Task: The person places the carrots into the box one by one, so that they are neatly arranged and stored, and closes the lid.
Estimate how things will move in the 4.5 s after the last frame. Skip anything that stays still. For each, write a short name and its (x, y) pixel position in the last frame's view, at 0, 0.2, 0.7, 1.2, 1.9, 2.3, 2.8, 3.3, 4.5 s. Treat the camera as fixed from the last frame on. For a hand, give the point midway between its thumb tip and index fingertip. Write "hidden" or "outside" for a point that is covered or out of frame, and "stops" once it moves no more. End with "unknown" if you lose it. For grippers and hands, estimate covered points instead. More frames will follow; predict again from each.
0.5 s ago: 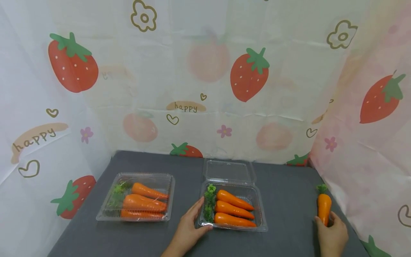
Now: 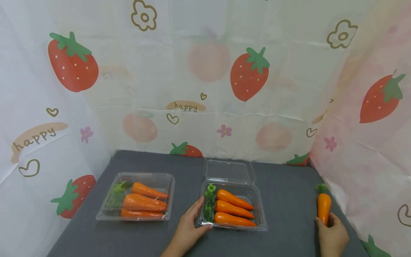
orange carrot with green top: (324, 206) (323, 206) (320, 204) (318, 201) (309, 194) (302, 191) (294, 187) (279, 187) (246, 197)
right hand: (314, 209) (315, 210) (318, 211) (316, 209) (309, 203) (303, 200) (295, 197) (283, 194) (255, 199)

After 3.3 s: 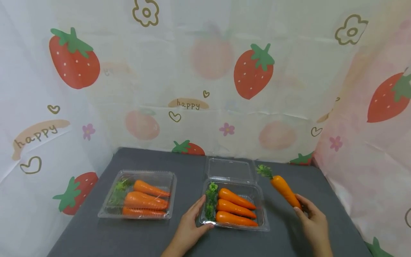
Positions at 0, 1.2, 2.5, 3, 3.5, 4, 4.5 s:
orange carrot with green top: (282, 187) (249, 197) (233, 208) stops
left hand: (208, 204) (208, 204) (208, 204) (208, 204) (208, 204) (207, 203) (204, 197)
right hand: (286, 195) (258, 199) (244, 204) (242, 206) (240, 207) (242, 204) (248, 199)

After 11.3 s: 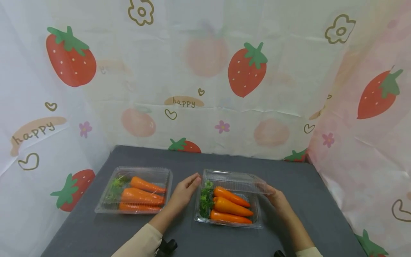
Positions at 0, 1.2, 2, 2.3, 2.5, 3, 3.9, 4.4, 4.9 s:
orange carrot with green top: (227, 206) (227, 206) (225, 194) (224, 191) (224, 189) stops
clear plastic clamshell box: (229, 200) (229, 200) (226, 188) (226, 186) (224, 184) stops
left hand: (197, 172) (200, 191) (198, 187) (197, 186) (197, 185) (196, 185) (196, 186) stops
right hand: (257, 181) (257, 193) (252, 189) (250, 188) (248, 187) stops

